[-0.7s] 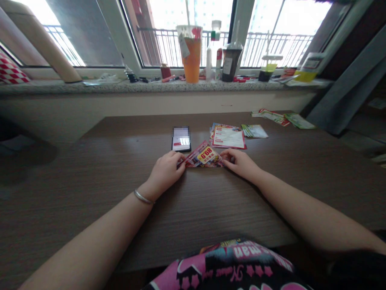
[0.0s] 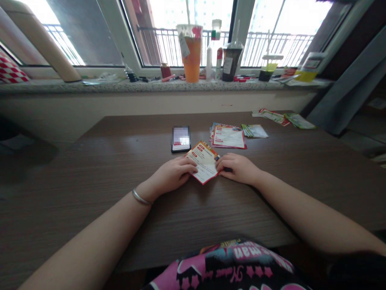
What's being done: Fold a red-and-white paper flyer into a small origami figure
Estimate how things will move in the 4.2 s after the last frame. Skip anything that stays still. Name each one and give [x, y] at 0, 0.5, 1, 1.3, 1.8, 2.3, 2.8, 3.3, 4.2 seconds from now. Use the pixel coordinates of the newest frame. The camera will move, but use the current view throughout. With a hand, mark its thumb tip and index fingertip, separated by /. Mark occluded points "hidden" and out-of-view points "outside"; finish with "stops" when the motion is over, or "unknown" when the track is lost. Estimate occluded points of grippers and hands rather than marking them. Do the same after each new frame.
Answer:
left hand: [190, 173]/[198, 173] [195, 182]/[203, 175] [199, 193]/[201, 176] [201, 185]/[200, 180] [198, 170]/[197, 176] [195, 169]/[190, 177] [192, 168]/[190, 170] [192, 167]/[190, 170] [195, 174]/[198, 173]
right hand: [220, 174]/[218, 173] [218, 174]/[217, 176] [217, 174]/[215, 175] [216, 175]/[213, 176] [215, 178]/[211, 178] [214, 173]/[211, 172] [214, 174]/[210, 174] [213, 173]/[209, 173] [212, 173]/[206, 172]

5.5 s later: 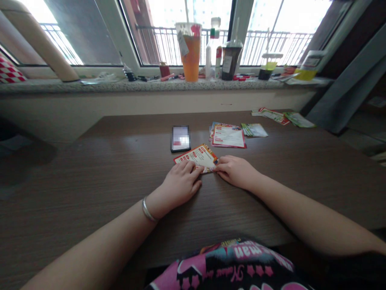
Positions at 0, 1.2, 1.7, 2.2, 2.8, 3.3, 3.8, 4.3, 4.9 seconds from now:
left hand: [201, 181]/[204, 169] [208, 186]/[213, 174] [206, 187]/[210, 176] [200, 185]/[205, 177] [188, 182]/[191, 182] [186, 181]/[190, 187] [194, 180]/[201, 175] [199, 184]/[208, 176] [201, 184]/[208, 177]
right hand: [217, 172]/[216, 173] [220, 171]/[215, 172] [218, 173]/[214, 175] [219, 172]/[214, 175] [221, 173]/[216, 175] [222, 173]/[216, 176] [221, 173]/[214, 174] [219, 174]/[212, 176] [229, 172]/[222, 177]

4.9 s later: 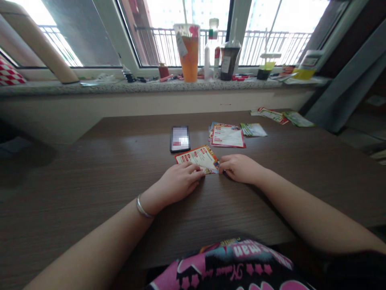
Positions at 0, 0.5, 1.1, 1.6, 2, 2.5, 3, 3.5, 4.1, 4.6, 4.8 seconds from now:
red-and-white paper flyer: [200, 160] [202, 161] [204, 161] [206, 164] [205, 164] [207, 164] [208, 163] [212, 163] [217, 163] stops
left hand: [198, 182]/[206, 175] [199, 183]/[207, 176] [199, 183]/[205, 175] [199, 179]/[202, 170] [202, 183]/[203, 166] [194, 177]/[203, 169] [199, 180]/[203, 173] [200, 176]/[205, 173] [202, 190]/[208, 167] [204, 192]/[213, 171] [204, 193]/[212, 172]
right hand: [226, 170]/[220, 176] [232, 168]/[227, 176] [232, 162]/[227, 165] [222, 171]/[216, 168] [222, 178]/[213, 172] [226, 176]/[214, 171] [224, 174]/[220, 175] [221, 175]/[222, 176] [221, 160]/[220, 163] [222, 161]/[225, 162] [224, 161]/[226, 162]

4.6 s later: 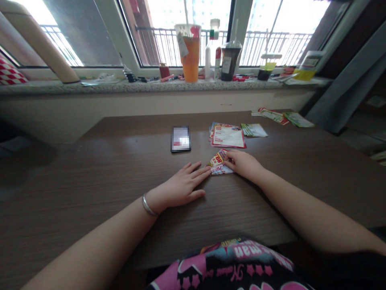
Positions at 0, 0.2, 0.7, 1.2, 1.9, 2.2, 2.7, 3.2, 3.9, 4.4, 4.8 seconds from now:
red-and-white paper flyer: [220, 164] [220, 164] [222, 165] [222, 164] [226, 159] [226, 160] [225, 160] [224, 160] [226, 161] stops
left hand: [206, 193]/[214, 172] [205, 194]/[213, 173] [204, 193]/[214, 176] [204, 194]/[214, 175] [205, 192]/[215, 176] [206, 190]/[213, 178] [207, 188]/[213, 179] [208, 186]/[214, 177] [206, 186]/[210, 180] [204, 184]/[209, 182] [200, 183]/[205, 184]
right hand: [223, 162]/[226, 163] [225, 162]/[227, 163] [227, 161]/[229, 164] [228, 160]/[229, 161] [216, 171]/[217, 170] [216, 169]/[218, 170] [215, 170]/[218, 170] [214, 170]/[216, 169] [215, 170]/[217, 170] stops

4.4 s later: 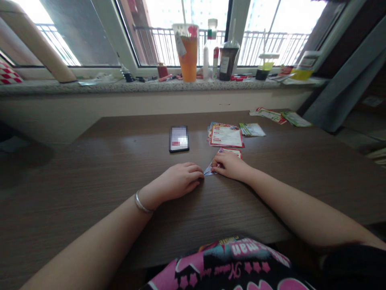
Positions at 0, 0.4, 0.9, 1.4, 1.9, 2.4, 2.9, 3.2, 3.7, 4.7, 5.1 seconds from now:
red-and-white paper flyer: [223, 160] [223, 159] [208, 163] [203, 160] [203, 160] [204, 159] [204, 160] [204, 160] [205, 162] stops
left hand: [200, 182]/[204, 180] [196, 181]/[200, 182] [200, 180]/[206, 175] [203, 182]/[204, 175] [204, 183]/[208, 168] stops
right hand: [213, 169]/[215, 169] [213, 169]/[215, 169] [207, 175]/[208, 172] [206, 171]/[208, 167] [206, 172]/[210, 164] [206, 178]/[210, 163] [210, 171]/[212, 159] [211, 168]/[213, 158] [216, 162]/[217, 155] [220, 155]/[221, 154] [222, 154]/[221, 154]

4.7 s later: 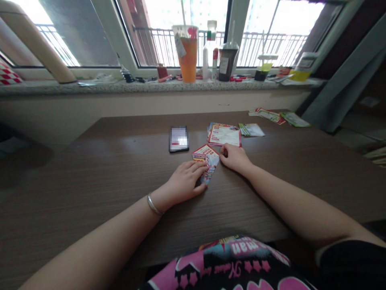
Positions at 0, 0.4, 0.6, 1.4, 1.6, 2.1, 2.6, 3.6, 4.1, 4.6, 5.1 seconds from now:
red-and-white paper flyer: [207, 163] [208, 163] [208, 163] [207, 174] [207, 174] [209, 174] [208, 175] [207, 168] [204, 167] [204, 168] [205, 172]
left hand: [207, 185]/[210, 168] [206, 185]/[211, 169] [206, 186]/[211, 169] [203, 183]/[205, 168] [204, 182]/[204, 167] [204, 182]/[201, 166] [204, 182]/[200, 161] [197, 176]/[200, 170] [202, 186]/[203, 168] [201, 185]/[203, 172] [204, 194]/[211, 182]
right hand: [221, 155]/[222, 154] [222, 154]/[222, 154] [225, 152]/[220, 151] [213, 176]/[211, 161] [216, 168]/[213, 159] [222, 170]/[222, 169] [221, 181]/[218, 175] [221, 173]/[222, 166] [218, 183]/[216, 164] [221, 170]/[218, 162] [224, 166]/[217, 167]

